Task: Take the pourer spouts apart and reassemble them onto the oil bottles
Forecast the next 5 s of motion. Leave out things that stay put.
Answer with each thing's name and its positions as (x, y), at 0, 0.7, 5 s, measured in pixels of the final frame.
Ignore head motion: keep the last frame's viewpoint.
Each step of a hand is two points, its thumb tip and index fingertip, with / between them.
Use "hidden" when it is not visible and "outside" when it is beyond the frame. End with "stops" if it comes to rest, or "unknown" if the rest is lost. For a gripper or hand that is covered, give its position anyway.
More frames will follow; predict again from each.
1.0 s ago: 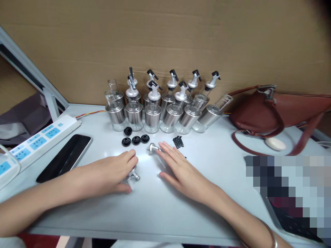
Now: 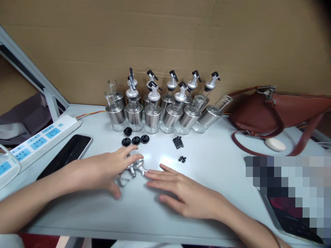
bunch of silver pourer spouts: (129, 172) (134, 171) (123, 175)
glass oil bottle with steel sleeve: (203, 99) (203, 99) (236, 64)
silver pourer spout: (212, 83) (212, 83) (265, 33)
black spout lever: (217, 76) (217, 76) (283, 17)
left hand: (117, 190)/(140, 159) (130, 188)/(148, 162) (149, 241)/(154, 230)
right hand: (159, 200)/(143, 185) (161, 199)/(143, 189) (241, 45)/(256, 35)

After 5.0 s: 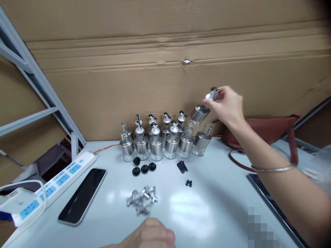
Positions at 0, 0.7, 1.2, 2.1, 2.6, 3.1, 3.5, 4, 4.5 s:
glass oil bottle with steel sleeve: (199, 114) (172, 228) (173, 226) (174, 225) (181, 222) (195, 149) (200, 123) (195, 134) (194, 131)
silver pourer spout: (211, 96) (175, 197) (177, 191) (183, 167) hidden hidden hidden hidden hidden
black spout lever: (215, 90) (177, 185) (178, 178) hidden hidden hidden hidden hidden hidden
black rubber stopper: hidden (171, 209) (174, 203) (178, 178) hidden hidden hidden hidden hidden
left hand: outside outside/(187, 206) outside/(187, 213) outside/(182, 218) outside/(184, 209) (180, 246)/(187, 224) (182, 244)/(186, 228) (184, 247)/(186, 231) (185, 247)/(184, 231)
right hand: (203, 99)/(210, 94) (179, 210)/(172, 170) (183, 199)/(174, 176) (183, 169)/(180, 169) (195, 195)/(199, 196) unknown

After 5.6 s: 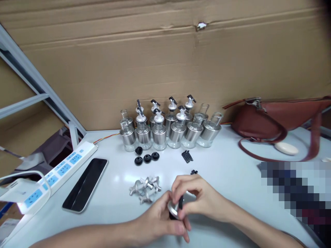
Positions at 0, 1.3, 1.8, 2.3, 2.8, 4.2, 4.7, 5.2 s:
silver pourer spout: (175, 207) (177, 235) (179, 234) (179, 246) (135, 152) (140, 158) (136, 155) (138, 161)
black spout lever: (180, 203) (189, 218) (192, 172) (194, 155) (196, 156) (193, 153) stops
small black spout cap: hidden (177, 225) (180, 216) hidden hidden hidden hidden hidden
black rubber stopper: (172, 216) (169, 237) (170, 237) hidden hidden hidden (132, 157) hidden
left hand: (187, 228)/(186, 203) outside/(182, 241) outside/(183, 238) outside (129, 154)/(134, 152) (132, 159)/(140, 159) (132, 158)/(136, 159) (126, 163)/(137, 163)
right hand: (176, 222)/(172, 207) (194, 204)/(191, 214) (202, 152)/(197, 155) (204, 154)/(195, 156) (199, 154)/(191, 155) (197, 154)/(191, 150) (198, 153)/(192, 151) (202, 156)/(193, 154)

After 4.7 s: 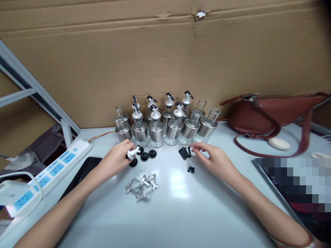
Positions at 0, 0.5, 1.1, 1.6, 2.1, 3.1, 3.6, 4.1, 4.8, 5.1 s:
silver pourer spout: (132, 154) (135, 159) (167, 221) (165, 211) (171, 218) (173, 225) (173, 219) (172, 226) (173, 219) (173, 217)
small black spout cap: hidden hidden (178, 210) (174, 199) hidden hidden hidden hidden (192, 166) (192, 166)
black rubber stopper: (128, 156) hidden hidden hidden hidden (164, 231) (165, 226) (164, 232) (164, 227) (164, 226)
left hand: (128, 156)/(132, 157) (122, 162)/(133, 161) outside/(172, 226) outside/(164, 228) (181, 243)/(163, 242) (185, 247)/(173, 244) (185, 245)/(175, 232) outside/(172, 229) (186, 244)/(176, 232) (187, 241)/(174, 230)
right hand: (195, 150)/(189, 148) (198, 153)/(189, 151) (178, 182)/(170, 180) (176, 200)/(170, 202) (176, 203)/(181, 216) (182, 210)/(180, 216) (181, 205)/(184, 213) (186, 171)/(184, 178) (194, 161)/(191, 165) (196, 163)/(189, 166)

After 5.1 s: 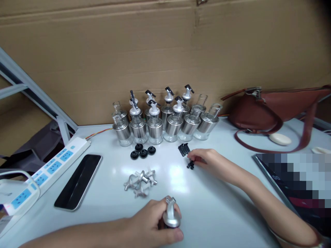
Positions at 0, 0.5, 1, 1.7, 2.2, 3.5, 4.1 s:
silver pourer spout: (172, 214) (175, 217) (175, 190) (173, 205) (177, 211) (175, 200) (187, 182)
black rubber stopper: (162, 223) (167, 225) (167, 191) (164, 205) (166, 209) (166, 200) (123, 152)
left hand: (186, 238)/(173, 226) (176, 236)/(173, 226) (170, 197)/(163, 194) (174, 210)/(148, 205) (169, 210)/(153, 212) (156, 197)/(154, 200) (123, 152)/(115, 157)
right hand: (195, 159)/(189, 162) (178, 223)/(180, 211) (177, 190)/(178, 197) (186, 197)/(175, 198) (189, 205)/(184, 200) (180, 210)/(182, 215) (197, 181)/(183, 177)

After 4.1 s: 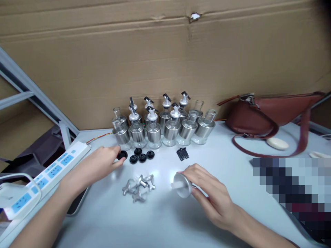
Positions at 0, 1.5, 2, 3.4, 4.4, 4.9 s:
bunch of silver pourer spouts: (137, 188) (134, 190) (141, 185) (129, 192) (124, 190) (133, 187)
silver pourer spout: (182, 185) (154, 176) (150, 181) (144, 195) stops
black rubber stopper: (123, 156) (129, 153) stops
steel-sleeved glass oil bottle with spout: (137, 133) (137, 133) (137, 133) (137, 133) (130, 123) (184, 203)
left hand: (123, 156)/(115, 161) (131, 220)/(144, 165) (146, 206)/(151, 164) unknown
right hand: (192, 185)/(179, 180) (162, 180)/(164, 185) (160, 197)/(156, 193) (136, 118)/(130, 107) (134, 107)/(119, 98) (199, 193)/(184, 186)

